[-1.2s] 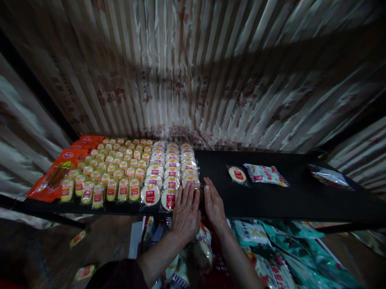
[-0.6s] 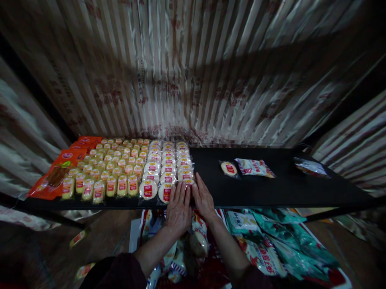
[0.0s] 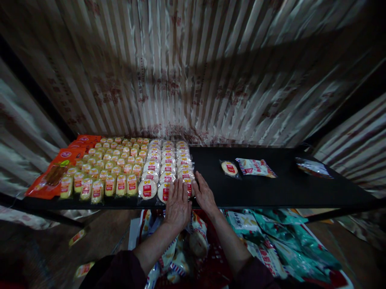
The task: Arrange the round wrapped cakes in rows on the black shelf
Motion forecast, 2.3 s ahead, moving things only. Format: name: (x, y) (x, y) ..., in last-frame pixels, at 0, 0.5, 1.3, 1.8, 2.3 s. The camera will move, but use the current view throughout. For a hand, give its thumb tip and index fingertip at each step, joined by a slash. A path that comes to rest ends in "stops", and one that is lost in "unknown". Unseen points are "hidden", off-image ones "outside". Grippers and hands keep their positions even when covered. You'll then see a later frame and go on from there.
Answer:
left hand: (189, 202)/(186, 183) (191, 201)/(187, 182) (193, 203)/(190, 184) (202, 235)/(207, 212) (184, 254)/(187, 236)
right hand: (194, 181)/(196, 172) (194, 175)/(193, 169) (195, 171)/(195, 164) (203, 208)/(197, 194) (204, 241)/(199, 233)

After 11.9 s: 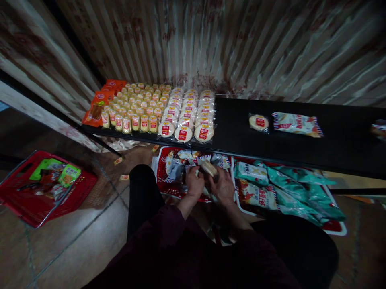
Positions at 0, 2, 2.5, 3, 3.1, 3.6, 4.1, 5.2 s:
round white wrapped cake with red label: hidden hidden hidden (177, 169) (177, 169) (191, 173) (209, 173) (206, 175)
small stack of round wrapped cakes: (207, 168) (207, 169) (207, 169) (208, 170) (208, 170) (212, 171) (213, 183) (205, 181)
right hand: (211, 175)/(215, 167) (211, 176)/(209, 167) (210, 177)/(208, 168) (210, 177)/(208, 168) (210, 177)/(208, 168) (215, 178)/(215, 165) (219, 179)/(217, 169) (209, 176)/(205, 168)

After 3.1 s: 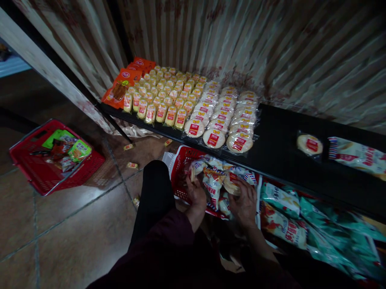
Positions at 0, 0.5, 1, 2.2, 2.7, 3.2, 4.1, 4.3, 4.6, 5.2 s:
round white wrapped cake with red label: (192, 173) (211, 183) (233, 189) (228, 189) (228, 188) (231, 180) (223, 187) (224, 191) (223, 191) (220, 191)
small stack of round wrapped cakes: (232, 185) (237, 187) (235, 201) (225, 196) hidden hidden (217, 175) (220, 177) (216, 176) (216, 177)
left hand: (198, 181)/(194, 174) (210, 194)/(207, 181) (224, 199)/(232, 187) unknown
right hand: (232, 193)/(233, 182) (240, 197)/(243, 181) (243, 199)/(242, 186) (231, 191)/(228, 181) (244, 191)/(239, 180) (232, 188)/(235, 174) (238, 190)/(234, 182) (233, 192)/(229, 185) (235, 196)/(232, 190) (230, 195)/(227, 194)

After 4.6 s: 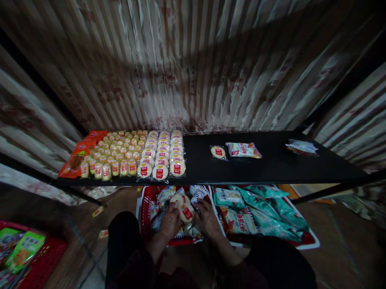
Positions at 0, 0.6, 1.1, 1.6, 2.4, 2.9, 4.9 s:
round white wrapped cake with red label: (187, 212) (185, 214) (188, 209) (190, 209) (193, 205) (191, 206) (188, 209)
small stack of round wrapped cakes: (177, 201) (177, 202) (178, 204) (179, 205) (176, 210) hidden hidden
left hand: (177, 217)/(181, 214) (179, 217)/(182, 207) (181, 218)/(181, 206) (179, 221)/(182, 216) (178, 221)/(182, 218) (189, 212)/(186, 207) (185, 216)/(185, 209)
right hand: (196, 213)/(194, 208) (193, 213)/(191, 214) (198, 208)/(196, 209) (197, 209)/(199, 203) (203, 208)/(203, 207) (201, 211)/(201, 209) (187, 216)/(187, 207)

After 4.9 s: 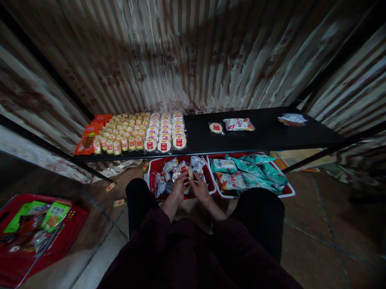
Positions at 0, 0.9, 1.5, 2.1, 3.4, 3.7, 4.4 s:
round white wrapped cake with red label: (190, 173) (195, 173) (201, 157) (201, 141) (197, 121) (195, 119) (191, 114)
left hand: (188, 178)/(188, 173) (193, 177)/(189, 174) (196, 163)/(196, 160) (197, 152)/(197, 144) (197, 126)/(197, 125) (196, 124)/(196, 122) (195, 117)/(194, 116)

